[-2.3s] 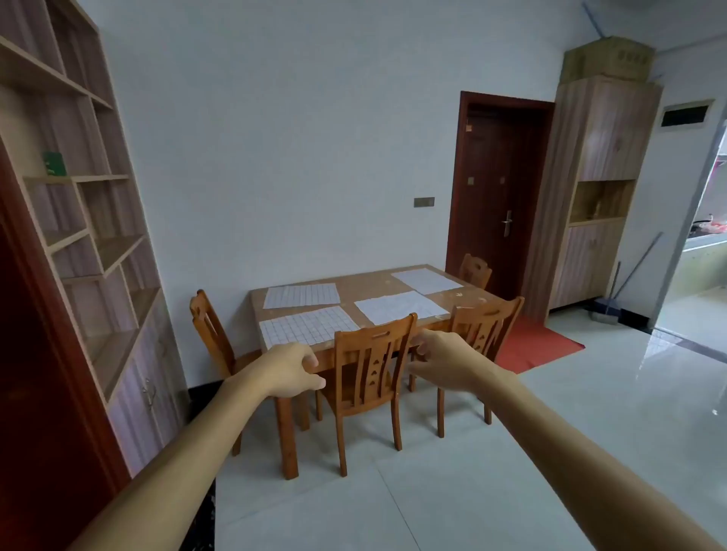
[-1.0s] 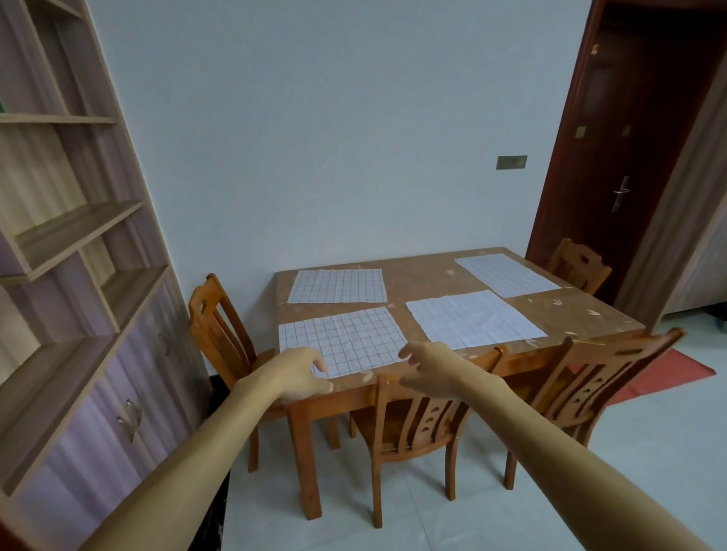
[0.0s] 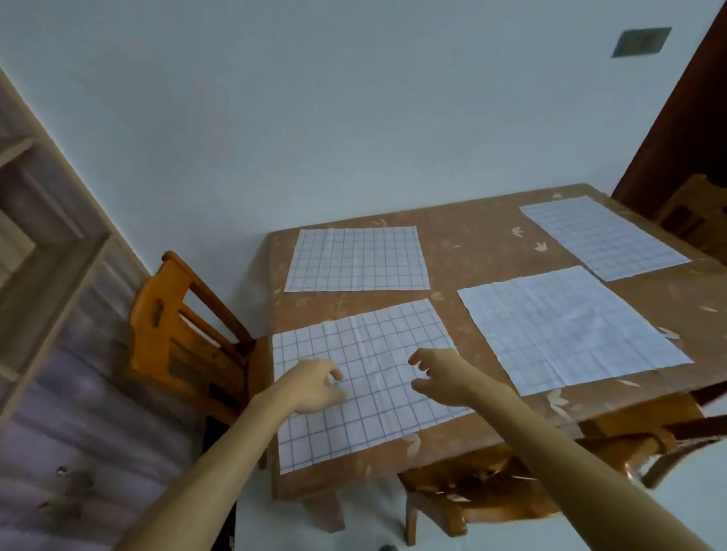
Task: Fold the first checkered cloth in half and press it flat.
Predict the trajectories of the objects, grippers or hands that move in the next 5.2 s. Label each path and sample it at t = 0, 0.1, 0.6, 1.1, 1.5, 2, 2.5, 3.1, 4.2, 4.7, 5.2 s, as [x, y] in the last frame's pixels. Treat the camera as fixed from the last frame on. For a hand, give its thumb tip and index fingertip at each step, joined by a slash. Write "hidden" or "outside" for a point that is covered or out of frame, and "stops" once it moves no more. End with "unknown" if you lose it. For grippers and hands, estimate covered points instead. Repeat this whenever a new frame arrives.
white checkered cloth: [366, 377] [366, 377] [366, 377] [366, 373] [364, 368] [349, 363] [325, 381] [322, 388] stops
left hand: [348, 392]/[342, 377] [353, 385]/[349, 372] [378, 391]/[382, 384] [395, 415]/[401, 395] [396, 409]/[401, 392] [337, 333]/[350, 349] [286, 395]/[284, 389] [273, 397]/[270, 385] [312, 368]/[312, 345] [310, 367]/[309, 347] [285, 376]/[277, 363]
right hand: [411, 379]/[409, 358] [414, 374]/[414, 355] [438, 380]/[439, 369] [470, 397]/[482, 403] [451, 382]/[452, 380] [353, 382]/[343, 364] [305, 385]/[301, 380] [310, 418]/[308, 380] [346, 350]/[357, 332] [359, 367]/[367, 352] [361, 375]/[375, 364]

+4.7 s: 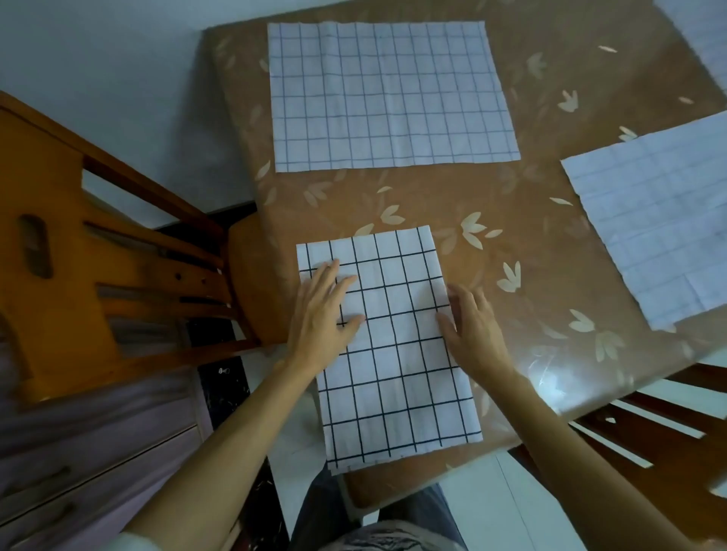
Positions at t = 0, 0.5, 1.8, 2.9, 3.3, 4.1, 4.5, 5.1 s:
white checkered cloth: [385, 344] [390, 346] [431, 368] [440, 367] [464, 364] [495, 347] [595, 390] [503, 372]
left hand: [361, 314]/[351, 280] [330, 340]/[309, 318] [373, 364]/[367, 367] [388, 370]/[379, 370] [398, 362]/[383, 325] [375, 344]/[378, 330] [555, 375]/[515, 353] [466, 353]/[449, 323]
right hand: [442, 313]/[449, 286] [450, 328]/[462, 303] [493, 365]/[489, 330] [505, 365]/[495, 345] [534, 362]/[529, 328] [583, 325]/[593, 335] [599, 347]/[583, 327] [557, 368]/[523, 347]

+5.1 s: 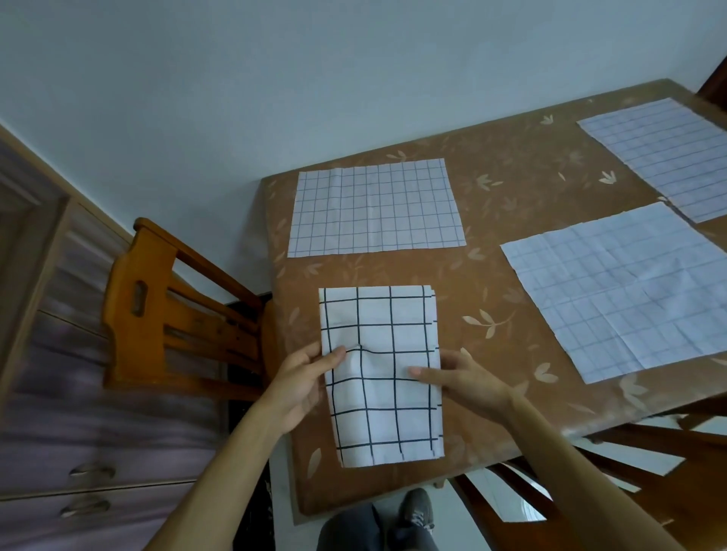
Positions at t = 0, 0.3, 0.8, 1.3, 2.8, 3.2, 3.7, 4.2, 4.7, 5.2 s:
white checkered cloth: [382, 375] [373, 378] [365, 371] [357, 380] [352, 388] [352, 388] [363, 387] [367, 374] [371, 393] [379, 401]
left hand: [346, 353]/[351, 341] [335, 371]/[339, 357] [318, 367]/[325, 355] [319, 370]/[327, 363] [343, 413]/[341, 372] [341, 391]/[338, 380] [364, 368]/[362, 364] [355, 364]/[356, 356] [345, 384]/[343, 377] [353, 389]/[356, 383]
right hand: [412, 371]/[403, 362] [399, 369]/[395, 361] [398, 360]/[386, 355] [390, 364]/[388, 362] [352, 393]/[362, 362] [371, 389]/[387, 359] [384, 373]/[412, 346] [387, 375]/[384, 372] [402, 386]/[389, 384] [414, 373]/[398, 379]

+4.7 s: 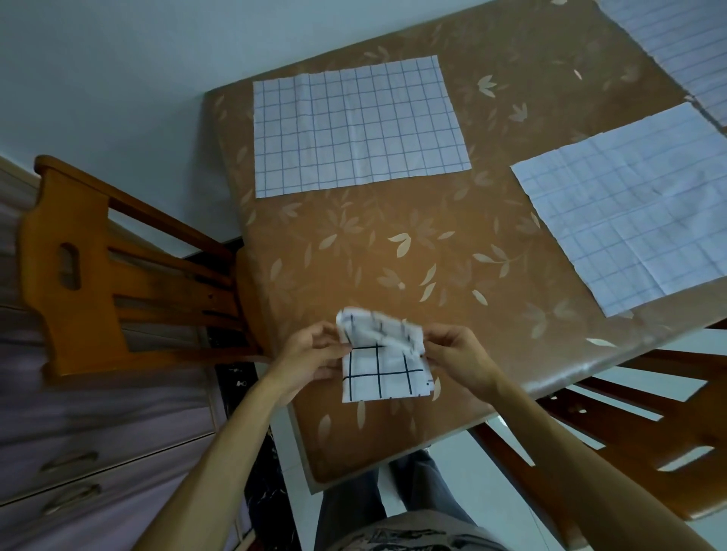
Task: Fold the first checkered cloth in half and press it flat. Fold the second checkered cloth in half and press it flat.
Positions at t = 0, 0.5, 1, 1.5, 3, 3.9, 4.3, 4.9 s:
white checkered cloth: [384, 357] [395, 364] [367, 367] stops
left hand: [352, 348]/[348, 340] [362, 353]/[365, 346] [351, 372]/[347, 346] [364, 387]/[352, 353] [328, 304]/[329, 285] [375, 182]/[374, 158] [379, 187]/[381, 164] [305, 185]/[310, 167]
right hand: [418, 344]/[403, 343] [431, 328]/[412, 336] [393, 354]/[391, 335] [364, 380]/[359, 341] [376, 287]/[369, 278] [456, 164]/[459, 162] [456, 160]/[467, 158] [372, 192]/[374, 171]

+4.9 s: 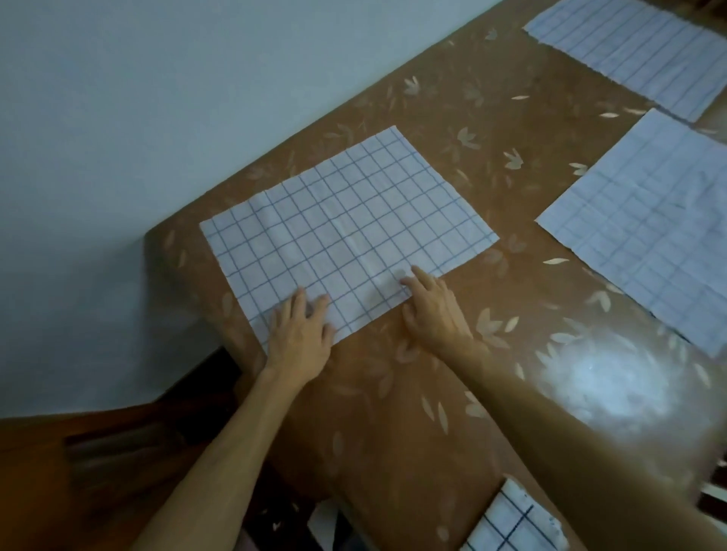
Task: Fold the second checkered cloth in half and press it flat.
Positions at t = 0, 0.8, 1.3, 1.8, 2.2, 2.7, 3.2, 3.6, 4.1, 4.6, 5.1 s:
white checkered cloth: [344, 236] [337, 266] [335, 279] [371, 286] [461, 330] [474, 409] [456, 386] [434, 363] stops
left hand: [329, 321]/[322, 293] [298, 389]/[304, 327] [316, 361]/[315, 364] [331, 387]/[345, 368] [389, 429]/[390, 437] [423, 477]/[419, 460] [361, 408]/[369, 416] [344, 370]/[342, 383] [360, 359]/[323, 335] [430, 369]/[409, 330] [438, 384]/[410, 346]
right hand: [415, 305]/[404, 278] [356, 367]/[360, 363] [403, 371]/[393, 341] [473, 379]/[457, 358] [562, 422]/[555, 414] [634, 447]/[618, 441] [541, 325]/[554, 345] [493, 290]/[504, 302] [487, 285]/[497, 289] [433, 324]/[424, 294] [426, 352]/[416, 319]

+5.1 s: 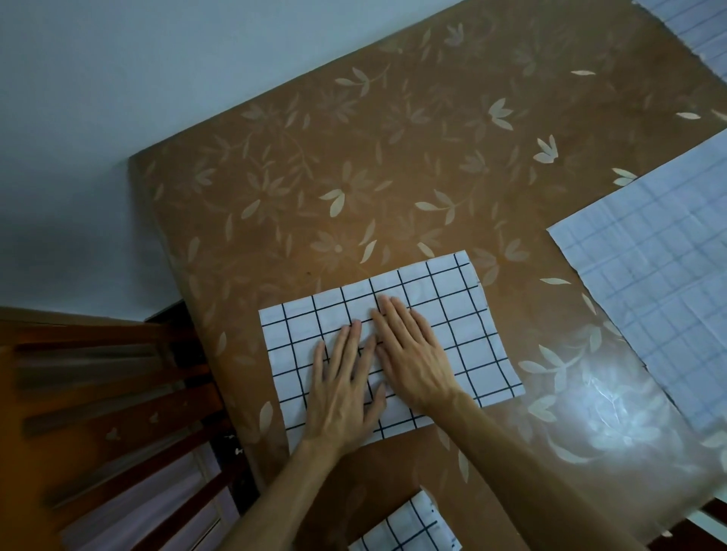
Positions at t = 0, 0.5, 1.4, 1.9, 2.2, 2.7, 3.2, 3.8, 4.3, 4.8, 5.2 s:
white checkered cloth: [386, 352] [386, 352] [391, 379] [382, 423] [429, 433] [405, 473] [369, 454] [357, 374] [377, 355] [385, 378] [377, 356]
left hand: [383, 382]/[366, 335] [355, 402]/[339, 350] [447, 451]/[457, 441] [384, 480]/[413, 474] [424, 462]/[444, 461] [344, 500]/[341, 472] [301, 479]/[297, 493] [288, 366]/[289, 364] [252, 398]/[253, 395] [342, 467]/[318, 435] [311, 394]/[312, 408]
right hand: [380, 346]/[380, 309] [449, 323]/[462, 284] [478, 460]/[475, 455] [509, 466]/[507, 472] [546, 533]/[544, 505] [490, 494]/[483, 471] [419, 418]/[434, 433] [424, 333]/[432, 343] [483, 334]/[484, 350] [456, 396]/[466, 413] [449, 337]/[445, 335]

